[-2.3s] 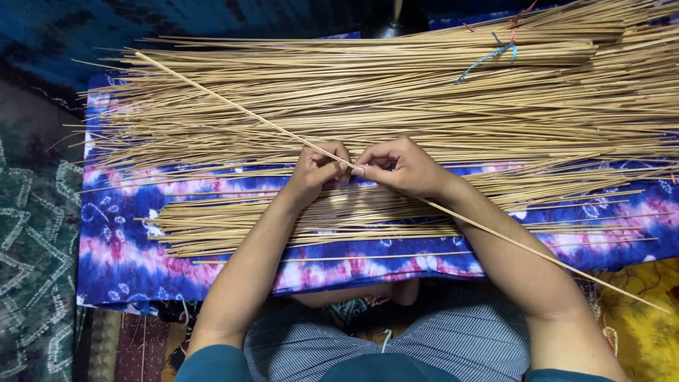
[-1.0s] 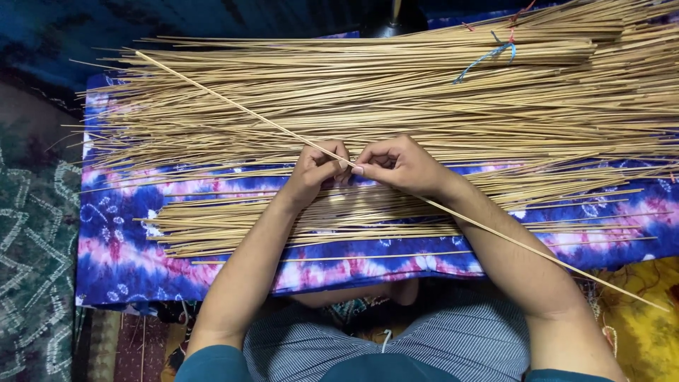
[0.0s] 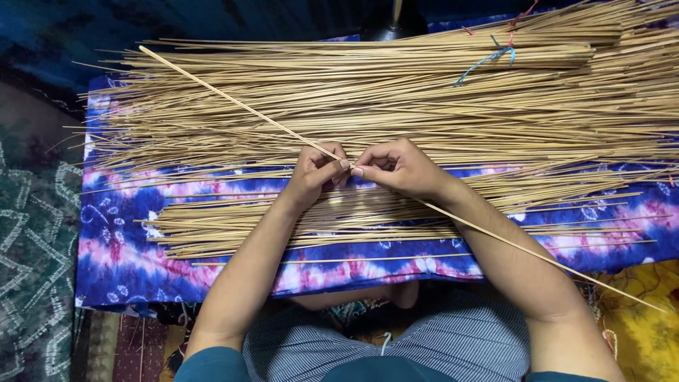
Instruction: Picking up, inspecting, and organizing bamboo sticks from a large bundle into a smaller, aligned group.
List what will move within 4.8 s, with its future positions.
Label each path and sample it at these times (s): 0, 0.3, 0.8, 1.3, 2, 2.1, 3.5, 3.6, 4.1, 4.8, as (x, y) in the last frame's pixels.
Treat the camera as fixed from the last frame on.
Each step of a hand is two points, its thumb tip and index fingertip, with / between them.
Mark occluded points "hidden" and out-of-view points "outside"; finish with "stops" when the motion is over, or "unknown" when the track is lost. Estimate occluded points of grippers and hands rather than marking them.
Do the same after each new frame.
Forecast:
left hand: (351, 163)/(343, 177) (351, 160)/(343, 175) (353, 154)/(338, 178) (352, 151)/(341, 175) (350, 159)/(349, 161) (350, 159)/(349, 160) (345, 158)/(347, 159) (345, 157)/(347, 158) (348, 159)/(348, 162) (353, 159)/(351, 163)
right hand: (360, 168)/(356, 171) (360, 168)/(356, 170) (357, 172)/(353, 174) (360, 171)/(359, 174) (364, 170)/(360, 170) (363, 170)/(359, 169) (362, 165)/(359, 166) (363, 165)/(360, 168) (364, 166)/(361, 166) (361, 168)/(361, 148)

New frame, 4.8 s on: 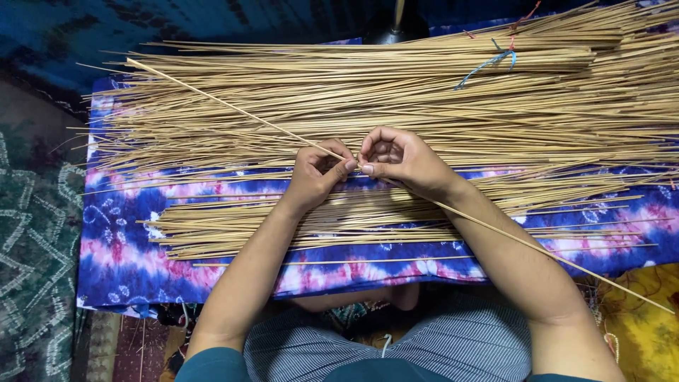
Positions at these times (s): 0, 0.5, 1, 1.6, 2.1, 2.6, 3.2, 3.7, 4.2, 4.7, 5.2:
right hand: (363, 169)/(363, 150) (362, 170)/(364, 144) (362, 169)/(368, 141) (361, 168)/(365, 141) (363, 169)/(365, 141) (366, 167)/(367, 141) (363, 170)/(364, 144) (364, 166)/(360, 160) (364, 168)/(357, 168) stops

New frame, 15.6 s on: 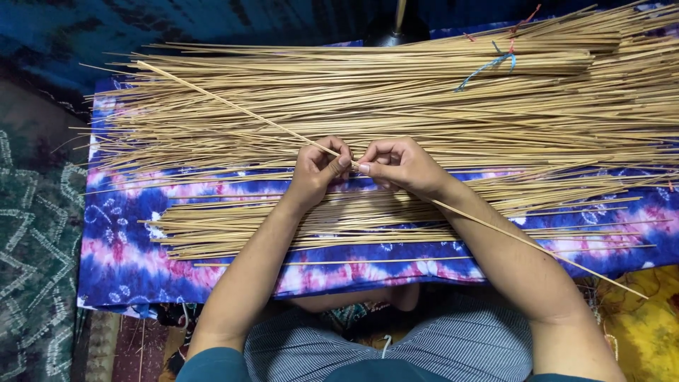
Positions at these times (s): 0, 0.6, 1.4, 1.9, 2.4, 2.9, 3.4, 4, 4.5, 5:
left hand: (350, 156)/(348, 160) (348, 158)/(347, 162) (348, 158)/(347, 164) (348, 157)/(347, 162) (349, 158)/(345, 161) (351, 159)/(345, 160) (336, 143)/(341, 158) (353, 155)/(348, 168) stops
right hand: (363, 169)/(361, 170) (361, 170)/(360, 171) (361, 173)/(359, 173) (362, 171)/(361, 171) (361, 171)/(360, 171) (363, 171)/(360, 170) (363, 168)/(361, 168) (361, 172)/(359, 157) (360, 179)/(358, 164) (359, 178)/(355, 152)

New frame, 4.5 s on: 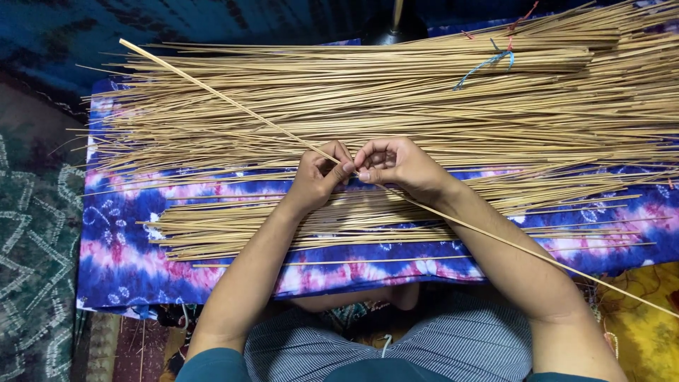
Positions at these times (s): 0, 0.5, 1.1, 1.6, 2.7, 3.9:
right hand: (359, 179)/(358, 164) (359, 178)/(354, 152) (359, 176)/(356, 157) (357, 176)/(357, 155) (359, 176)/(357, 145) (359, 172)/(355, 141)

